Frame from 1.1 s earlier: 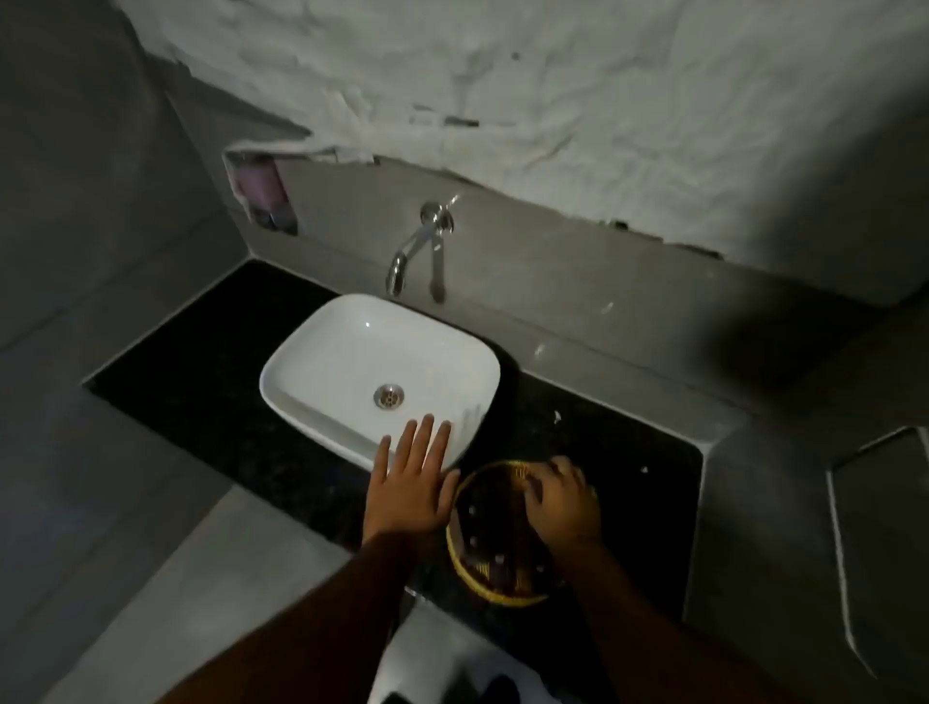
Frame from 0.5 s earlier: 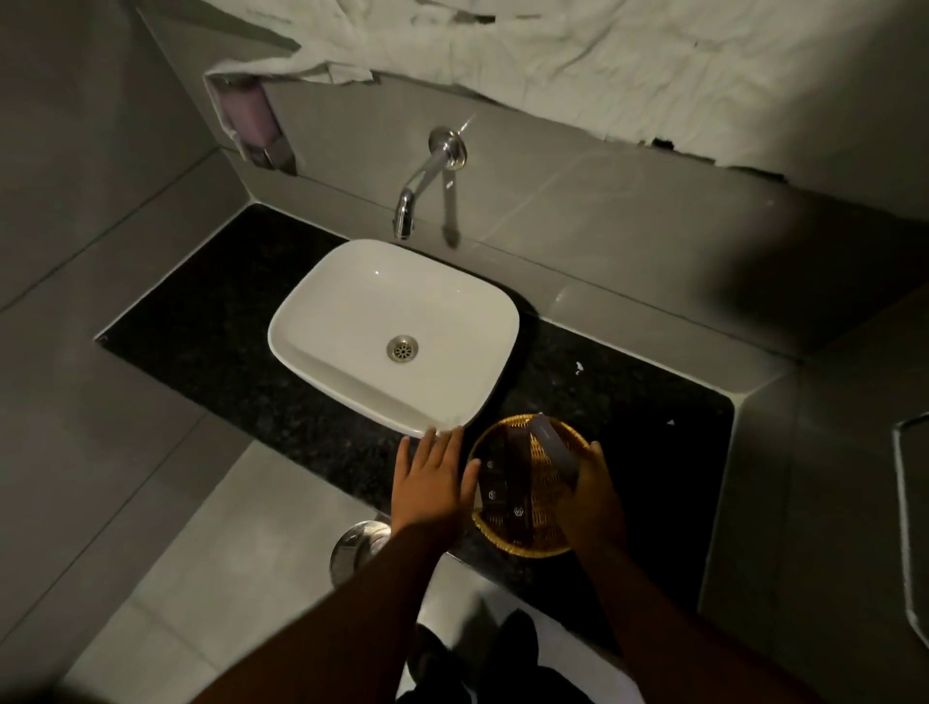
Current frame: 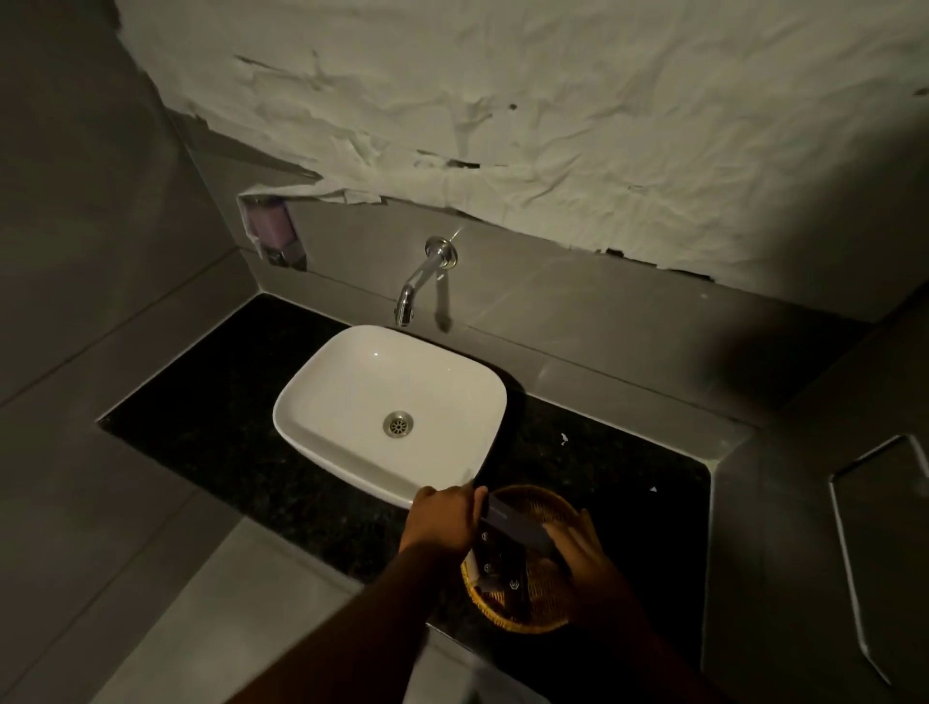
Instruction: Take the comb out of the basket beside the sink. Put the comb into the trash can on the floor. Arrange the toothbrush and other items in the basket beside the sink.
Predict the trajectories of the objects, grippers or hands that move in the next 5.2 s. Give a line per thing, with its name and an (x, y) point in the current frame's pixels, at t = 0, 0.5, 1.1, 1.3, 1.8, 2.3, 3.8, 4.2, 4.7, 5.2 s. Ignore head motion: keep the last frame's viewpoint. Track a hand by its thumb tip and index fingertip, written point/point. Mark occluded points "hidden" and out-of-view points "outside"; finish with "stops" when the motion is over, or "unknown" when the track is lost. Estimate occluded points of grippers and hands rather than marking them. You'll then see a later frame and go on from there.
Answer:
long dark comb box: (517, 525) (517, 501) (518, 478) (508, 491) (490, 538) (406, 495) (327, 654) (327, 654) hidden hidden
white toothbrush: hidden hidden hidden hidden hidden hidden outside (435, 646) (500, 597) (542, 567)
small toothpaste tube: hidden hidden hidden hidden hidden hidden hidden (458, 645) (521, 588) (578, 537)
left hand: (482, 489)/(478, 507) (469, 458)/(503, 496) (519, 497)/(524, 461) (512, 508)/(515, 475) (497, 543)/(476, 508) (479, 548)/(459, 518) (320, 688)/(304, 669) (288, 664)/(283, 639) (497, 595)/(511, 579) (520, 583)/(520, 600)
right hand: (542, 557)/(540, 532) (525, 547)/(529, 517) (554, 440)/(530, 457) (530, 476)/(520, 485) (518, 521)/(507, 532) (515, 546)/(514, 557) (494, 682)/outside (461, 615)/(461, 654) (508, 563)/(516, 601) (583, 514)/(579, 548)

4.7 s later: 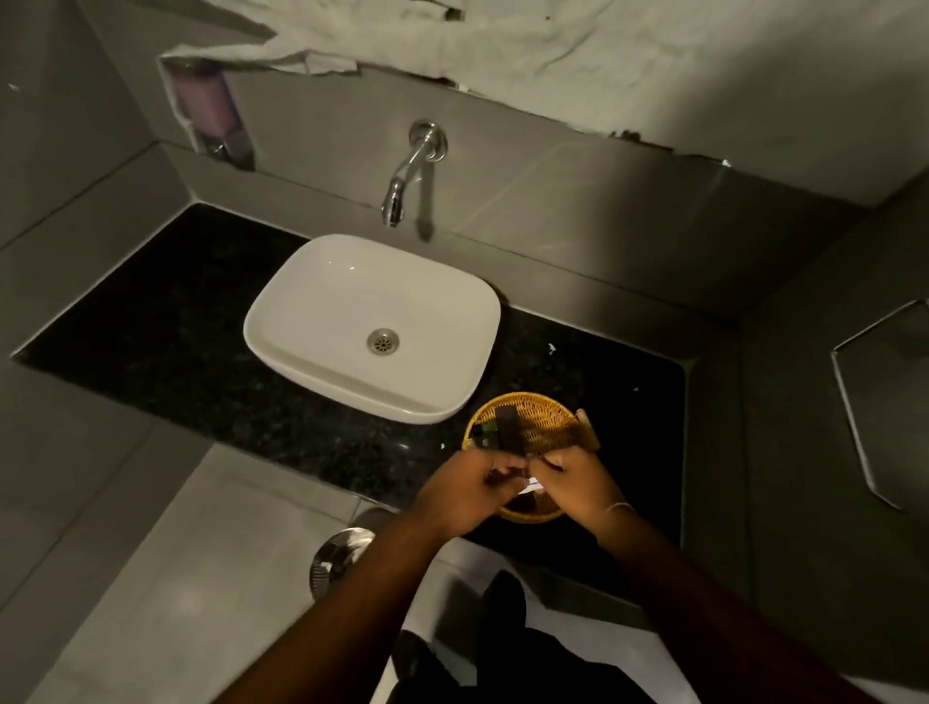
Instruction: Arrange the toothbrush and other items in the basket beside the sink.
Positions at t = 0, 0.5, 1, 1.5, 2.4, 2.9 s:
white toothbrush: (530, 486) (562, 458) (529, 446) (545, 433) (547, 450) (547, 452)
small toothpaste tube: (537, 481) (588, 431) hidden hidden (558, 455) (566, 446)
left hand: (528, 485)/(538, 469) (537, 475)/(541, 490) (519, 463)/(526, 474) (533, 442)/(538, 453) (544, 453)/(545, 461) (530, 428)/(528, 428)
right hand: (529, 457)/(538, 491) (591, 409)/(588, 440) (591, 421)/(592, 436) (569, 451)/(565, 454) (567, 467)/(568, 465) (560, 438)/(563, 455)

